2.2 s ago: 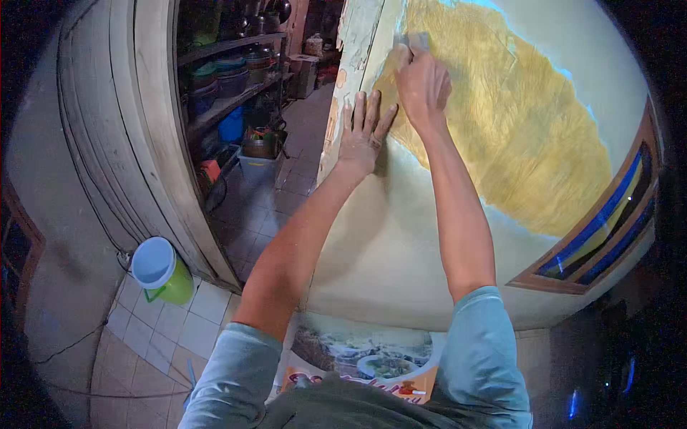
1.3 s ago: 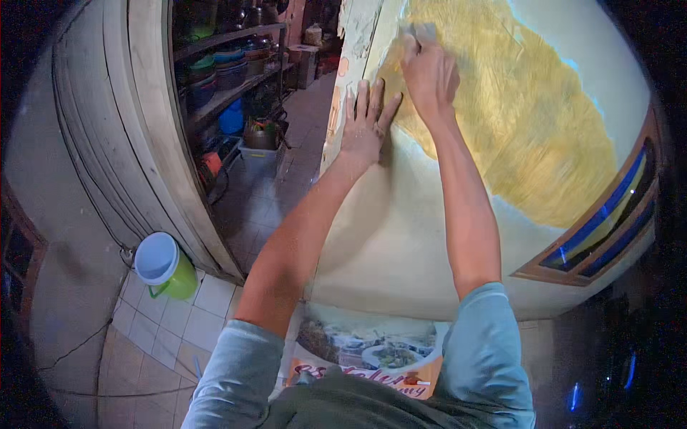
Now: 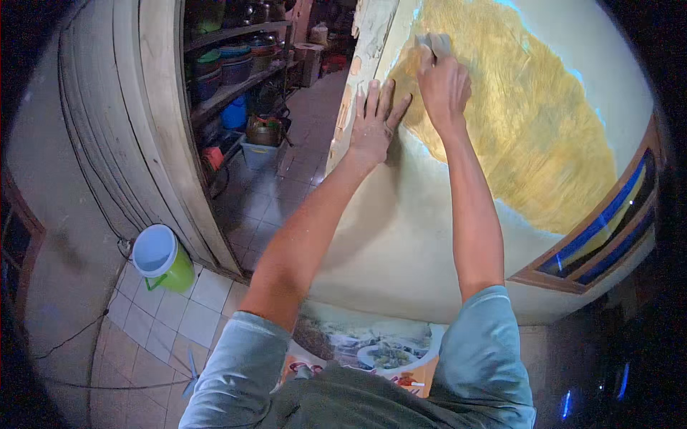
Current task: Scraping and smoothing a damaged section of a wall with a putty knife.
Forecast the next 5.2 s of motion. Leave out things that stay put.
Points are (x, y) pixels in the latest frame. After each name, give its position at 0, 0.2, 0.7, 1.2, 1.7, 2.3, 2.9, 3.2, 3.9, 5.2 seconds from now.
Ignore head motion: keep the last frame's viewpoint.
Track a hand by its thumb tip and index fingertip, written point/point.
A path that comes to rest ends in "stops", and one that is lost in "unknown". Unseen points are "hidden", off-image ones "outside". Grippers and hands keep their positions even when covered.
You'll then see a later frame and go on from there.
metal putty knife: (438, 48) (445, 14) (432, 3) (436, 21) (434, 9) (439, 5) outside (438, 13) (436, 20) (418, 36)
left hand: (383, 136)/(407, 95) (387, 143)/(414, 92) (383, 134)/(401, 85) (382, 147)/(403, 92) (376, 150)/(398, 95) (379, 136)/(400, 89) (378, 135)/(400, 93) (376, 143)/(399, 89) (383, 143)/(403, 90) (368, 144)/(390, 93)
right hand: (424, 47)/(431, 58) (432, 16)/(437, 21) (416, 9)/(426, 12) (419, 19)/(429, 28) (418, 8)/(429, 16) (424, 7)/(435, 13) outside/(431, 1) (420, 6)/(431, 10) (419, 26)/(428, 27) (400, 31)/(412, 36)

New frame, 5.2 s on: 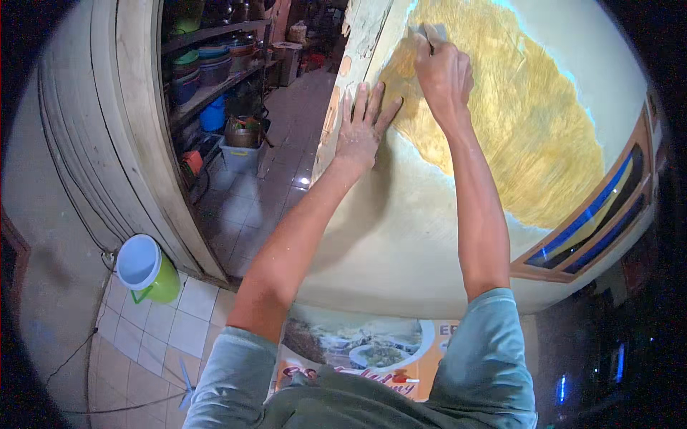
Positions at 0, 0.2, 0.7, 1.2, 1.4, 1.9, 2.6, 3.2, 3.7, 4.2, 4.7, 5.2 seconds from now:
metal putty knife: (434, 36) (442, 7) (437, 11) (444, 31) (449, 10) (439, 11) outside (435, 3) (402, 73) (402, 89) (407, 76) (415, 62)
left hand: (368, 151)/(396, 98) (374, 149)/(402, 96) (370, 145)/(399, 98) (379, 160)/(405, 101) (379, 153)/(406, 98) (372, 145)/(401, 97) (367, 139)/(400, 95) (369, 150)/(395, 98) (356, 140)/(384, 98) (359, 142)/(385, 100) (359, 151)/(382, 110) (375, 137)/(393, 99)
right hand: (415, 30)/(425, 36) (427, 8)/(436, 12) (423, 9)/(433, 11) (429, 31)/(440, 33) (435, 8)/(442, 8) (427, 14)/(433, 16) outside/(429, 5) (418, 10)/(431, 16) (391, 74)/(397, 61) (391, 87)/(396, 72) (386, 76)/(393, 64) (399, 72)/(407, 63)

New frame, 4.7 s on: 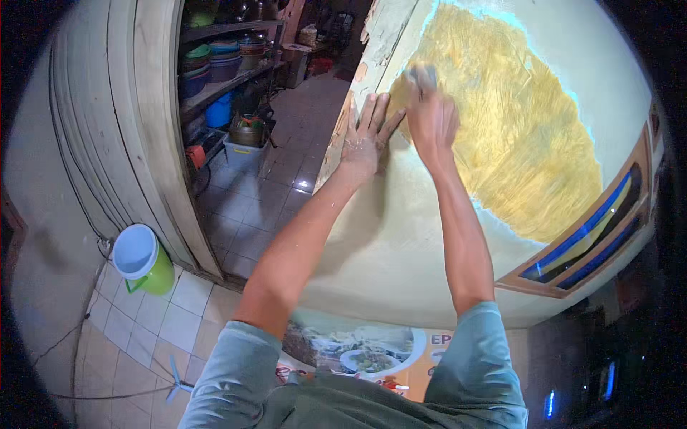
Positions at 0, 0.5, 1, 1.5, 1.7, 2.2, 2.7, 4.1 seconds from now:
left hand: (372, 146)/(397, 110) (387, 133)/(408, 100) (381, 147)/(403, 105) (378, 146)/(403, 106) (375, 144)/(399, 100) (378, 154)/(405, 112) (381, 155)/(405, 106) (372, 141)/(395, 98)
right hand: (408, 78)/(413, 69) (418, 76)/(425, 69) (419, 97)/(421, 88) (412, 90)/(416, 78) (406, 87)/(410, 75) (414, 97)/(417, 85) (417, 88)/(420, 79) (408, 78)/(412, 70)

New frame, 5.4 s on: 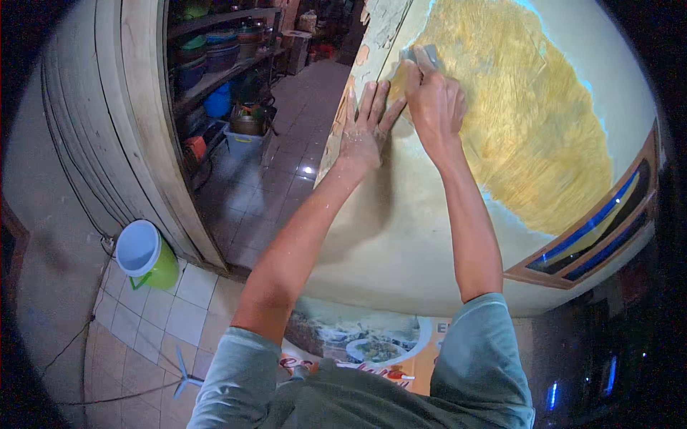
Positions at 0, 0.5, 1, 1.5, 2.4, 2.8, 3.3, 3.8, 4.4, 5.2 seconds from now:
metal putty knife: (426, 60) (419, 88) (422, 76) (419, 93) (431, 73) (419, 86) (426, 72) (472, 54) (497, 76) (497, 133)
left hand: (374, 144)/(399, 96) (370, 148)/(393, 99) (377, 151)/(396, 100) (374, 142)/(394, 96) (394, 155)/(402, 99) (390, 151)/(398, 92) (385, 158)/(397, 100) (389, 153)/(416, 99) (481, 139)/(470, 125) (495, 155)/(485, 171)
right hand: (410, 70)/(416, 67) (407, 90)/(412, 82) (407, 83)/(411, 69) (405, 93)/(409, 82) (414, 82)/(420, 74) (408, 88)/(414, 77) (407, 75)/(415, 63) (457, 58)/(460, 52) (495, 79)/(490, 73) (596, 106)/(609, 96)

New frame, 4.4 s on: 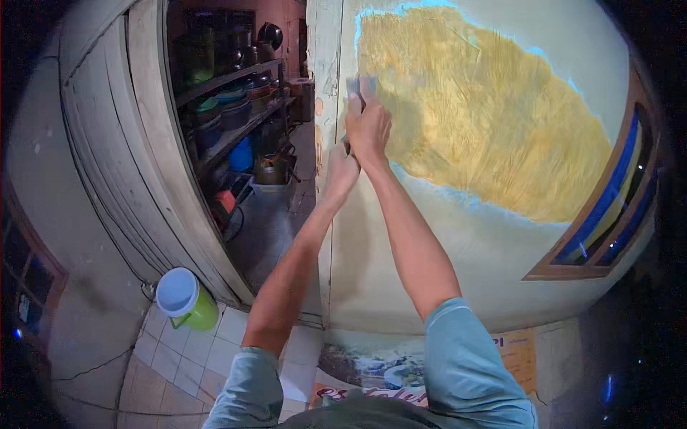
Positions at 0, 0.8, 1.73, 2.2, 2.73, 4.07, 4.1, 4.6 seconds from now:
metal putty knife: (363, 92) (394, 135) (433, 149) (445, 124) (447, 122) (504, 56) (506, 55) (511, 61)
left hand: (363, 147)/(360, 138) (393, 154)/(396, 170) (432, 162)/(433, 173) (443, 136)/(444, 148) (446, 135)/(445, 148) (503, 64)/(492, 72) (507, 62)/(495, 69) (513, 64)/(502, 72)
right hand: (353, 97)/(359, 92) (500, 62)/(515, 42) (525, 85)/(536, 70) (527, 87)/(538, 72) (512, 99)/(516, 81) stops

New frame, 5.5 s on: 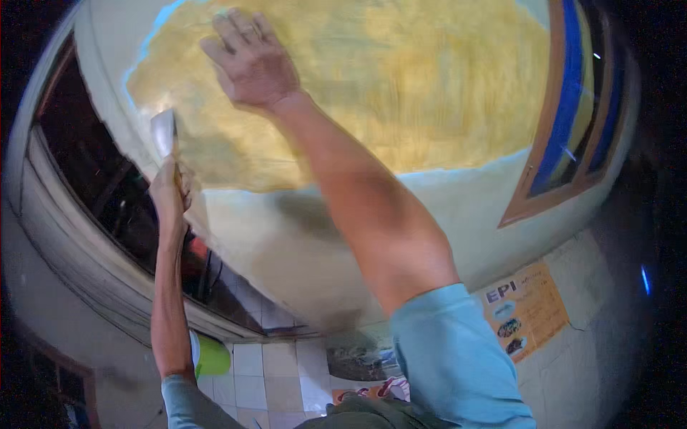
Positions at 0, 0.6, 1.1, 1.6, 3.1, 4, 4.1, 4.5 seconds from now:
metal putty knife: (165, 137) (164, 222) (170, 243) (170, 248) (165, 244) (183, 244) (182, 240) (191, 241)
left hand: (171, 146)/(186, 164) (167, 233)/(182, 245) (172, 256)/(185, 264) (173, 261)/(186, 271) (171, 261)/(161, 247) (188, 260)/(178, 246) (185, 258)/(178, 243) (194, 260)/(189, 245)
right hand: (223, 62)/(210, 38) (151, 107)/(135, 86) (148, 115)/(130, 99) (142, 118)/(124, 102) (135, 124)/(118, 113) (143, 122)/(123, 110) stops

